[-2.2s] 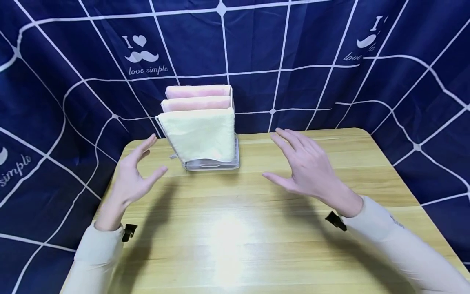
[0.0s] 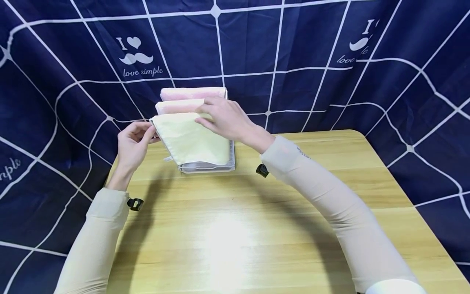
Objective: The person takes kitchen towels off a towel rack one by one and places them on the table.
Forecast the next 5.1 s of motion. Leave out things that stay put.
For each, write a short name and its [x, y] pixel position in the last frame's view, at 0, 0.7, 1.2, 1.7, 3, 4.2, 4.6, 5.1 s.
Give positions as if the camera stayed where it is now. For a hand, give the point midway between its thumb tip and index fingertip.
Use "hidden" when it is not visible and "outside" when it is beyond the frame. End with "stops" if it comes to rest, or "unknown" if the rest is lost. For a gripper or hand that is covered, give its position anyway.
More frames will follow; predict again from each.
pale yellow towel: [195, 139] [196, 139] [196, 138] [200, 133] [212, 107] [264, 89] [279, 93] [284, 114]
right hand: [202, 117] [202, 117] [202, 116] [206, 110] [230, 77] [285, 47] [307, 54] [305, 86]

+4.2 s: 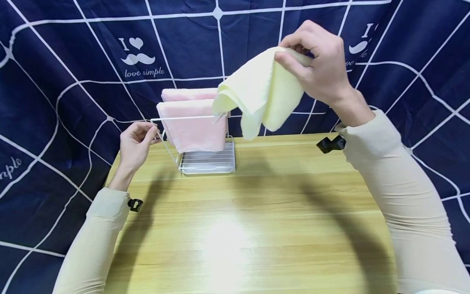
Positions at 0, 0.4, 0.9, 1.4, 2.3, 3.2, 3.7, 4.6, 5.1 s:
pale yellow towel: [266, 90] [279, 95] [286, 115] [279, 136] [269, 161] [265, 168] [262, 163] [260, 155] [261, 155]
right hand: [287, 48] [309, 55] [305, 87] [295, 111] [284, 140] [280, 146] [276, 138] [272, 133] [272, 135]

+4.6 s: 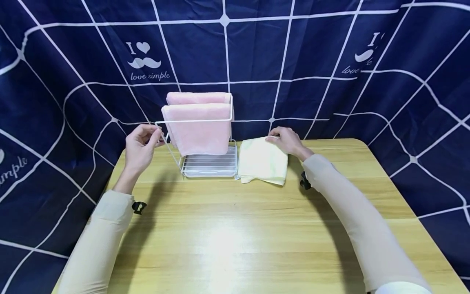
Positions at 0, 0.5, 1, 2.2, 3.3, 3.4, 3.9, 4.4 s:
right hand: [275, 138] [275, 140] [277, 138] [252, 111] [219, 99] [217, 101] [212, 107] [209, 110]

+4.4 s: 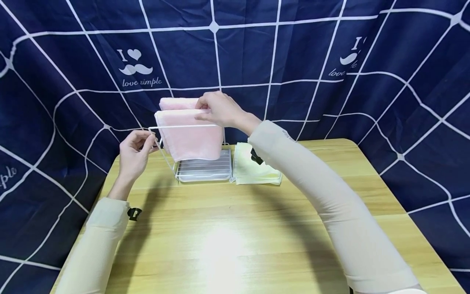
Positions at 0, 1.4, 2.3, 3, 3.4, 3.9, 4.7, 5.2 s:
pink towel: [191, 134] [192, 132] [191, 123] [192, 108] [198, 102] [204, 96] [223, 102] [237, 110]
right hand: [201, 113] [202, 110] [203, 98] [214, 84] [223, 78] [232, 73] [254, 70] [264, 79]

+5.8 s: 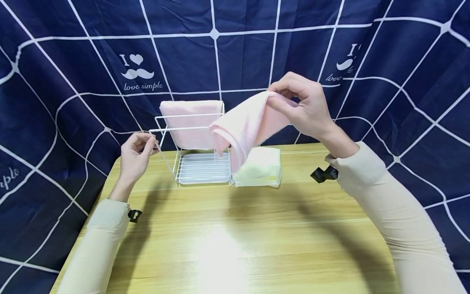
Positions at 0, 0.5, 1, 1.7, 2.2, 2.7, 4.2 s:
pink towel: [250, 124] [252, 150] [245, 172] [228, 194] [212, 206] [195, 226] [198, 223]
right hand: [275, 96] [271, 126] [261, 149] [241, 174] [222, 189] [205, 209] [211, 196]

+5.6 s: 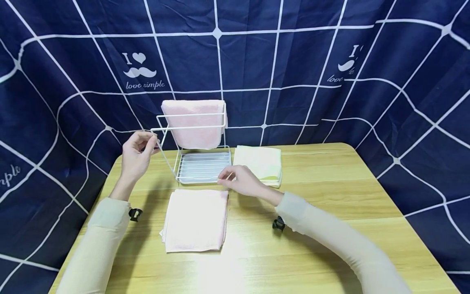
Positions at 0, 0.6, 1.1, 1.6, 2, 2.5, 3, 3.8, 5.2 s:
right hand: [225, 182] [240, 140] [238, 114] [226, 99] [218, 92] [209, 99] [206, 102] [204, 104] [213, 92]

